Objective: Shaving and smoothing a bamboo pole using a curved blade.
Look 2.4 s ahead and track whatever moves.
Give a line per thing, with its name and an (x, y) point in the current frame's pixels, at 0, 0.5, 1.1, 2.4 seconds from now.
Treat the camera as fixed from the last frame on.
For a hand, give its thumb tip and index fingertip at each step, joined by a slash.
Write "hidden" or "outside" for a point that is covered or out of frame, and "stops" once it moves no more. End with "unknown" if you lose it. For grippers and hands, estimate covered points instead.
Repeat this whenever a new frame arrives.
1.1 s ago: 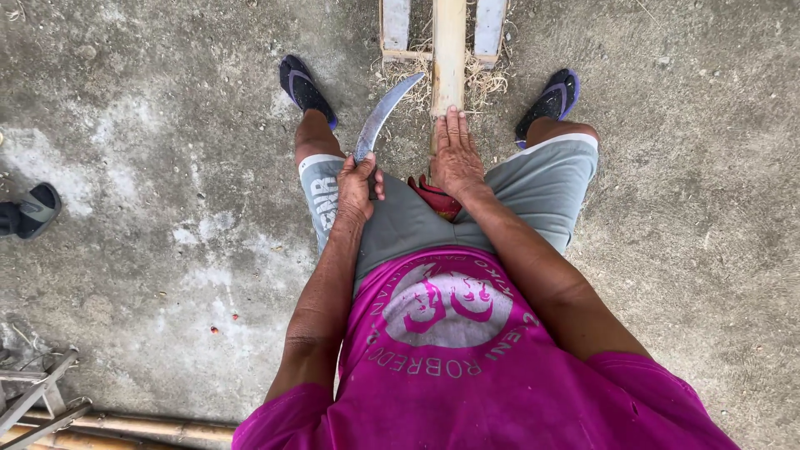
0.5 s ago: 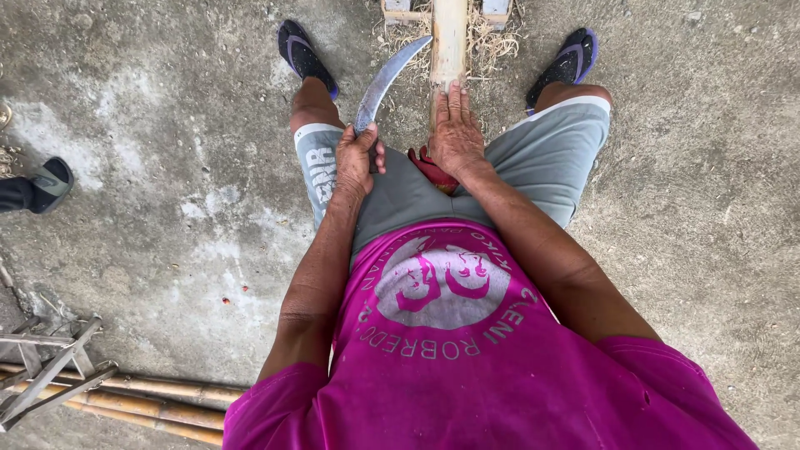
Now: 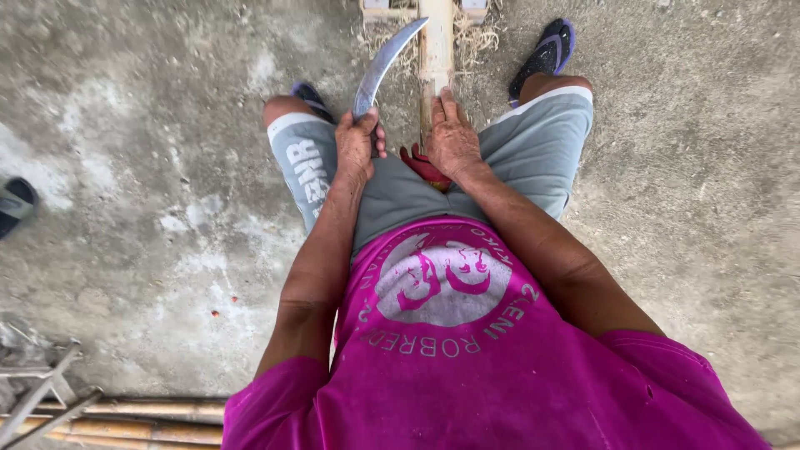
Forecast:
curved steel blade: (379, 67) (374, 67) (390, 37) (446, 58)
pale shaved bamboo pole: (436, 63) (435, 72) (435, 70) (440, 84)
left hand: (376, 112)/(373, 117) (370, 103)/(367, 109) (386, 71)/(383, 81) (433, 104)/(421, 96)
right hand: (432, 135)/(440, 93) (430, 136)/(448, 93) (412, 129)/(450, 102) (413, 139)/(434, 111)

